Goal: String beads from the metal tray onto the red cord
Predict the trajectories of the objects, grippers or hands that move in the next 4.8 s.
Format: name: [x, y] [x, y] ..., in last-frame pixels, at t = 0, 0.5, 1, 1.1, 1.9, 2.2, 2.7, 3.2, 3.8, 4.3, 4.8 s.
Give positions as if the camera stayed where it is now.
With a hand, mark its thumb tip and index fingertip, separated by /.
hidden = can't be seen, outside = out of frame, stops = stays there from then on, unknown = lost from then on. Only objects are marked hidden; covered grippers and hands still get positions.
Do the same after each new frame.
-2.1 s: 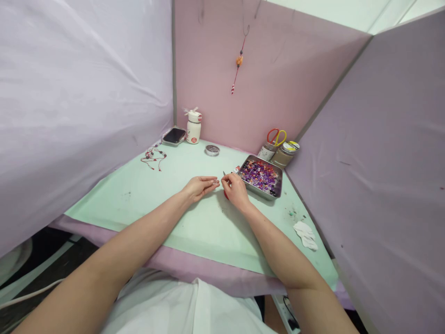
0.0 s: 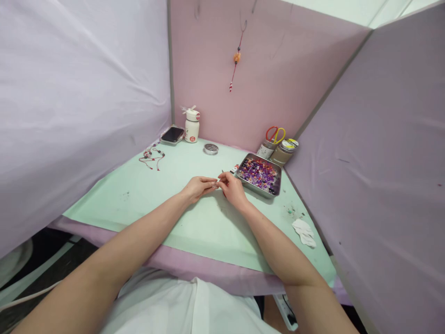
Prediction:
right hand: [219, 182]/[218, 178] [220, 178]/[219, 180] [216, 183]/[216, 183] [216, 183]/[216, 184] [216, 186]/[217, 186] [213, 187]/[213, 188] [222, 177]/[223, 177] [219, 177]/[218, 178] [224, 174]/[223, 177] [236, 169]/[232, 168] [231, 176]/[228, 176]

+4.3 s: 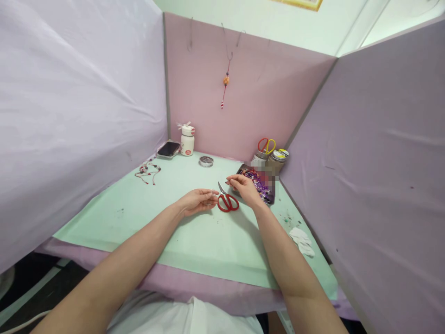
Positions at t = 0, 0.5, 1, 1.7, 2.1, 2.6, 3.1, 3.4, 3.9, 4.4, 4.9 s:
right hand: [230, 181]/[227, 180] [226, 188]/[223, 188] [218, 191]/[216, 191] [220, 193]/[219, 196] stops

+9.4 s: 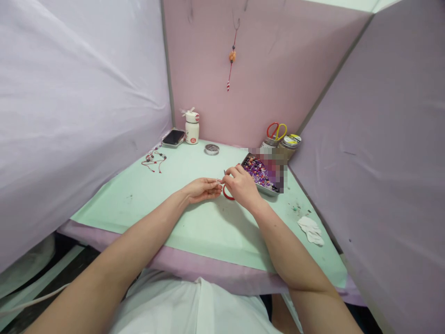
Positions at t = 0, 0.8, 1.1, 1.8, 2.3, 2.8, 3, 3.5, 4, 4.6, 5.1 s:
left hand: [219, 184]/[222, 184] [219, 184]/[221, 184] [219, 184]/[221, 183] [221, 185]/[223, 185] [222, 184]/[223, 185] [222, 184]/[224, 185] [223, 184]/[225, 186] [223, 182]/[227, 188] [217, 180]/[221, 183] [219, 183]/[222, 187] [210, 175]/[214, 175]
right hand: [225, 180]/[225, 183] [225, 180]/[225, 183] [226, 181]/[225, 183] [224, 182]/[224, 184] [224, 183]/[222, 184] [222, 182]/[220, 178] [223, 183]/[220, 179] [223, 183]/[221, 181] [222, 186]/[217, 183] [223, 186]/[216, 181] [217, 185]/[220, 184]

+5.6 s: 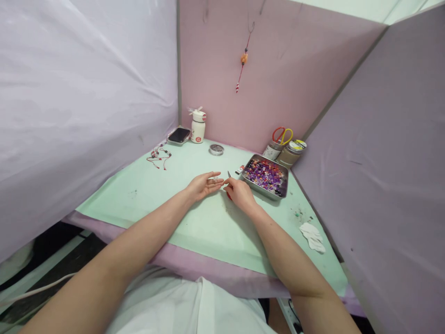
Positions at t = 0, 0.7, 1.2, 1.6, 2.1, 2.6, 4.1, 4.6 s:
left hand: [215, 173]/[220, 173] [215, 174]/[221, 174] [211, 171]/[210, 175] [211, 169]/[209, 173] [219, 173]/[219, 179] [222, 184]/[221, 190] [223, 189]/[221, 193] [222, 184]/[220, 189]
right hand: [226, 187]/[224, 185] [225, 184]/[224, 188] [232, 182]/[231, 185] [231, 180]/[233, 183] [229, 177]/[233, 179] [229, 177]/[233, 178] [228, 190]/[233, 193] [230, 182]/[233, 187]

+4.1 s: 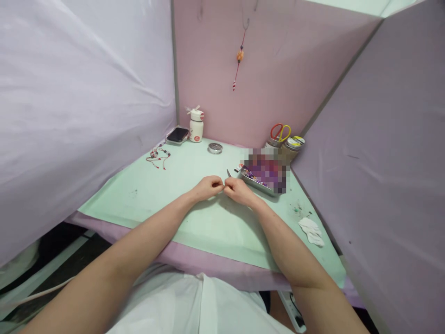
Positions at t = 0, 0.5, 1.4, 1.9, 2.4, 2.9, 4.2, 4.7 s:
thin clear cord with small white beads: [224, 187] [224, 183] [223, 176] [226, 178] [227, 177] [227, 176] [223, 171] [223, 172]
left hand: [222, 187]/[219, 190] [220, 182]/[219, 186] [219, 175]/[216, 183] [226, 179]/[220, 186] [226, 179]/[223, 186] [227, 176]/[225, 183] [222, 172]/[221, 178] [223, 174]/[223, 180]
right hand: [226, 188]/[231, 190] [229, 179]/[231, 184] [227, 171]/[227, 172] [230, 169]/[231, 172] [231, 169]/[233, 171] [231, 169]/[231, 168] [226, 174]/[226, 177] [225, 173]/[225, 176]

